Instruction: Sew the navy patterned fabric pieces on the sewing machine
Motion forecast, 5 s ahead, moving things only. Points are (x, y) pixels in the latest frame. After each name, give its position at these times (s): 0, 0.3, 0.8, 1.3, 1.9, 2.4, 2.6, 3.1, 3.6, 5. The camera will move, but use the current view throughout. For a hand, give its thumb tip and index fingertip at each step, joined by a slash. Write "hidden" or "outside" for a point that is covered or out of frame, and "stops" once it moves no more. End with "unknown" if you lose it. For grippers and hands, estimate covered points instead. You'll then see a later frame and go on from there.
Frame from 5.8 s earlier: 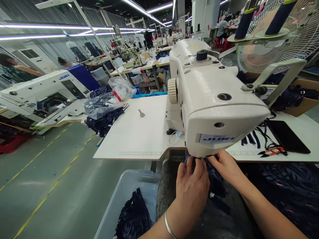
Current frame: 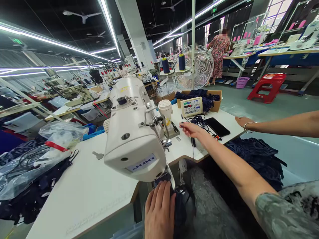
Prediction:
navy patterned fabric piece: (177, 202) (179, 202) (177, 199) (177, 205) (171, 207) (170, 208) (170, 208) (170, 209) (173, 210) (169, 212)
narrow navy strap: (193, 139) (183, 91) (187, 144) (184, 143) (176, 166) (172, 173) (172, 172) (172, 170) stops
left hand: (171, 196)/(170, 184) (173, 193)/(170, 184) (171, 194)/(170, 184) (168, 196)/(171, 185) (163, 197)/(169, 188) (164, 197)/(170, 190) (163, 197)/(169, 189) (161, 197)/(169, 189) (165, 198)/(171, 188) (161, 193)/(170, 188)
right hand: (178, 120)/(179, 123) (181, 88)/(182, 88) (186, 137)/(186, 138) (185, 129)/(185, 130) (174, 170)/(172, 167) (168, 176)/(167, 167) stops

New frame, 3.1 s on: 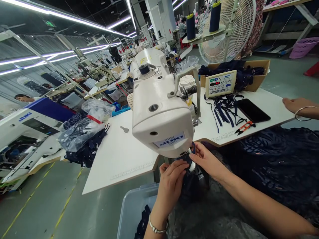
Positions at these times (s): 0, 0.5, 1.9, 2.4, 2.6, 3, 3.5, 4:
left hand: (181, 171)/(189, 166) (184, 172)/(191, 166) (181, 168)/(190, 165) (182, 170)/(190, 164) (183, 172)/(193, 165) (184, 171)/(192, 164) (188, 174)/(193, 165) (191, 174)/(190, 163)
right hand: (189, 153)/(187, 147) (189, 153)/(187, 146) (190, 154)/(186, 147) (189, 153)/(187, 148) (190, 152)/(187, 148) (190, 152)/(187, 149) (189, 155)/(187, 150) (184, 147)/(181, 144)

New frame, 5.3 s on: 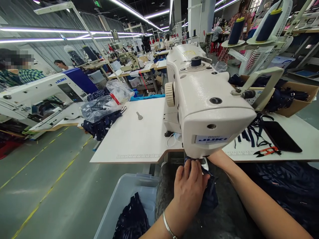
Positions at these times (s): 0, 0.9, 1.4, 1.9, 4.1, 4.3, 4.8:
navy patterned fabric piece: (209, 189) (208, 187) (208, 186) (208, 185) (208, 179) stops
left hand: (206, 174)/(201, 162) (205, 175)/(202, 163) (206, 172)/(202, 160) (204, 173)/(203, 162) (198, 174)/(205, 167) (202, 176)/(205, 166) (202, 173)/(202, 162)
right hand: (197, 147)/(192, 143) (198, 147)/(193, 144) (198, 146)/(194, 144) (197, 145)/(193, 144) (209, 159)/(209, 158) (208, 158)/(209, 158) (206, 155)/(208, 157)

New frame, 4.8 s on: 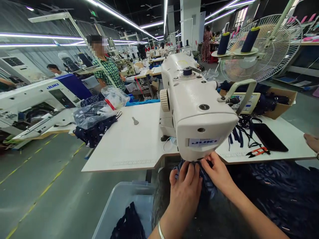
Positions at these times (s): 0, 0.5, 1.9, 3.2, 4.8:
navy patterned fabric piece: (205, 183) (205, 182) (203, 179) (186, 172) (193, 178)
left hand: (198, 176)/(198, 165) (200, 177)/(199, 166) (212, 189)/(202, 166) (159, 177)/(166, 159) (188, 180)/(196, 169)
right hand: (201, 158)/(203, 160) (201, 159)/(203, 161) (228, 163)/(227, 165) (205, 168)/(205, 168) (201, 160)/(197, 165)

